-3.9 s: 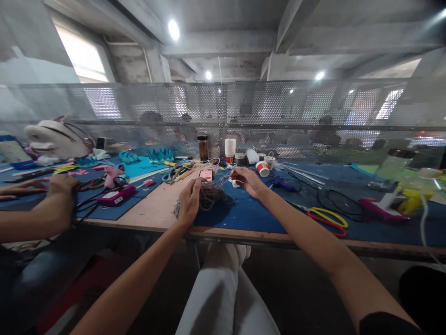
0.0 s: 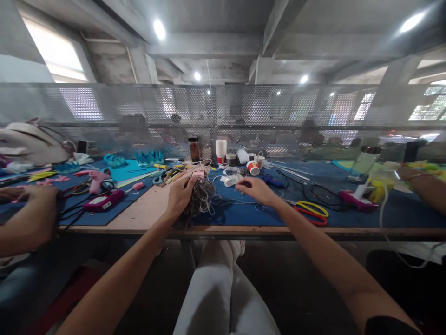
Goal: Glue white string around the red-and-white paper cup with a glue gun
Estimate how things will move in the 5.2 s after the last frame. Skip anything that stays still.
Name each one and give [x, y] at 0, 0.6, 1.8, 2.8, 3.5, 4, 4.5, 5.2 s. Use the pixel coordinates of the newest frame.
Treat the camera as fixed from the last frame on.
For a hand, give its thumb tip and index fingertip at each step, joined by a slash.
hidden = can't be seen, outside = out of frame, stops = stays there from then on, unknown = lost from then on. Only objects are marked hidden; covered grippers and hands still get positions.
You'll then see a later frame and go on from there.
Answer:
tangled bundle of grey string: [198, 198] [195, 201] [183, 200] [180, 196] [184, 203] stops
length of pale grey string: hidden hidden [243, 198] [259, 197] [234, 206] [235, 201] [236, 199] [248, 191]
left hand: [196, 175]/[198, 181] [196, 179]/[193, 191] [179, 178]/[177, 185] [204, 194]/[206, 195] [216, 205]/[218, 206] [231, 196]/[236, 193] [230, 188]/[234, 192] [229, 207]/[230, 202]
right hand: [237, 187]/[235, 187] [238, 179]/[234, 185] [341, 156]/[334, 158] [346, 137]/[330, 143] [248, 197]/[246, 197] [238, 194]/[238, 195] [238, 198]/[238, 197] [259, 184]/[260, 187]

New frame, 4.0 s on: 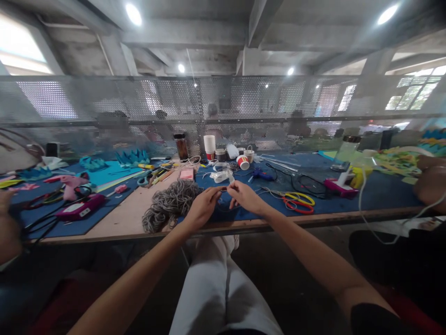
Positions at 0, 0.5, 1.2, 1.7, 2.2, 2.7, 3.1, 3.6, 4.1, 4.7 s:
length of pale grey string: [224, 197] [225, 196] [237, 187] [247, 200] [248, 201] [246, 201] [241, 197] [239, 197] [234, 198] [231, 198]
red-and-yellow-handled scissors: [293, 200] [293, 200] [293, 200] [293, 200] [293, 200] [293, 200] [293, 200] [295, 202] [298, 205] [222, 244]
left hand: [220, 193]/[225, 189] [218, 185]/[223, 189] [218, 204]/[220, 199] [209, 196]/[210, 197] [205, 197]/[206, 195] [204, 197]/[205, 195] [204, 197]/[207, 195] [200, 192]/[202, 190] [196, 196]/[194, 192] [183, 213]/[183, 212]
right hand: [227, 190]/[228, 192] [228, 194]/[228, 193] [248, 179]/[249, 181] [284, 180]/[283, 181] [292, 201]/[288, 193] [267, 177]/[266, 178] [273, 187]/[274, 186] [294, 203]/[299, 202] [286, 212]/[282, 212] [217, 252]/[220, 260]

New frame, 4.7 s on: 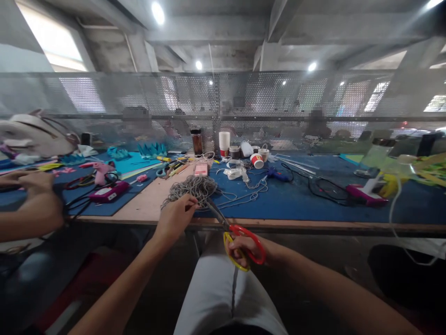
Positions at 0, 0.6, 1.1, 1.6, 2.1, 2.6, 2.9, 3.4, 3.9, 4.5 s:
tangled bundle of grey string: [190, 192] [190, 192] [190, 192] [190, 192] [190, 192] [190, 192] [190, 192] [181, 185] [182, 171] [183, 166]
length of pale grey string: [245, 195] [245, 195] [246, 195] [247, 195] [247, 194] [254, 190] [251, 187] [246, 190] stops
red-and-yellow-handled scissors: [237, 239] [230, 237] [227, 231] [232, 228] [308, 201] stops
left hand: [198, 205]/[198, 204] [197, 204]/[197, 206] [196, 203]/[195, 208] [200, 200]/[200, 200] [206, 193]/[206, 195] [209, 189]/[210, 190] [204, 192]/[206, 188] [166, 192]/[172, 182] [188, 173]/[189, 164] [242, 180]/[240, 184]
right hand: [230, 246]/[233, 254] [220, 243]/[223, 254] [219, 239]/[224, 247] [223, 232]/[234, 241] [305, 202]/[310, 202] [210, 204]/[212, 189] [210, 188]/[211, 191] [241, 168]/[240, 172] [238, 174]/[237, 177] [247, 163]/[245, 167]

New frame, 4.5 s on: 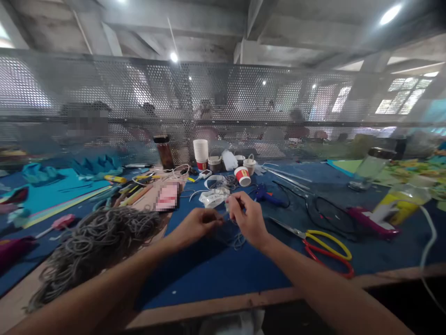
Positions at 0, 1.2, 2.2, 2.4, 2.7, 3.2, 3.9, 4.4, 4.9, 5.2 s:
length of pale grey string: [231, 233] [231, 176] [231, 186] [231, 186] [231, 186] [231, 186] [231, 186] [227, 186] [229, 183] [233, 179]
red-and-yellow-handled scissors: [318, 246] [318, 246] [318, 246] [318, 246] [305, 238] [317, 234] [339, 250] stops
red-and-white paper cup: [242, 176] [242, 176] [242, 176] [242, 176] [242, 176] [239, 172] [208, 185] [200, 188] [210, 197] [217, 205]
left hand: [225, 222]/[222, 225] [218, 172]/[220, 180] [232, 165]/[235, 163] [242, 170]/[241, 167] [245, 174]/[242, 169] [240, 172]/[235, 169] [210, 187]/[210, 183] [202, 187]/[201, 185] [212, 196]/[212, 195] [216, 198]/[217, 200]
right hand: [231, 199]/[228, 204] [291, 118]/[277, 127] [270, 186]/[267, 187] [277, 200]/[277, 202] [302, 244]/[298, 235] [315, 241]/[308, 231] [237, 180]/[235, 176] [234, 199]/[231, 199] [237, 181]/[236, 182] [239, 160]/[239, 160]

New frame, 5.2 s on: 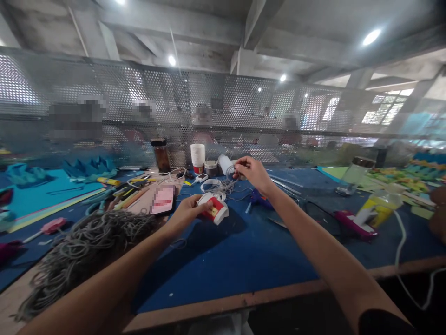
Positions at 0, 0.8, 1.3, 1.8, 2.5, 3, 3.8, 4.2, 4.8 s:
length of pale grey string: [230, 183] [218, 190] [212, 198] [212, 198] [225, 190] [253, 186] [235, 206] [235, 217] [231, 221]
red-and-white paper cup: [214, 208] [213, 237] [214, 230] [214, 233] [213, 231] [205, 215] [212, 208] [213, 210] [210, 211]
left hand: [214, 202]/[214, 203] [220, 223]/[228, 215] [215, 201]/[223, 210] [217, 204]/[219, 218] [215, 206]/[221, 213] [207, 195]/[210, 198] [212, 199]/[215, 195] [217, 209]/[216, 200] [217, 216]/[214, 200]
right hand: [236, 166]/[236, 165] [224, 180]/[220, 177] [217, 201]/[214, 198] [216, 205]/[214, 201] [242, 173]/[242, 170] [305, 138]/[302, 133] [229, 196]/[224, 194] [229, 204]/[223, 203] [224, 209]/[221, 208]

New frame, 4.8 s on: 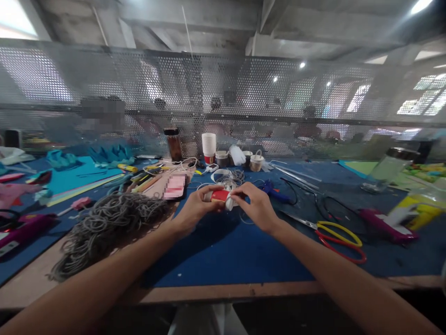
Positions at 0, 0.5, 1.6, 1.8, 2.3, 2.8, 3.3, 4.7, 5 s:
length of pale grey string: [240, 209] [242, 210] [236, 196] [236, 195] [250, 207] [249, 190] [252, 195] [221, 203] [221, 203]
red-and-white paper cup: [219, 198] [218, 196] [216, 191] [216, 192] [213, 189] [212, 190] [214, 192] [208, 187] [208, 187]
blue glue gun: [274, 192] [274, 192] [274, 192] [274, 192] [271, 186] [284, 177] [286, 163] [246, 193] [245, 193]
left hand: [227, 204]/[224, 188] [224, 199]/[216, 179] [221, 193]/[213, 179] [221, 193]/[212, 179] [219, 193]/[208, 177] [218, 193]/[207, 178] [219, 195]/[209, 179] [217, 191]/[214, 185] [218, 191]/[214, 185]
right hand: [234, 197]/[231, 196] [236, 192]/[235, 193] [228, 202]/[230, 202] [226, 206]/[227, 206] [269, 189]/[273, 182] [286, 181]/[288, 177] [282, 172]/[282, 166] [240, 201]/[242, 198] [239, 201]/[241, 198]

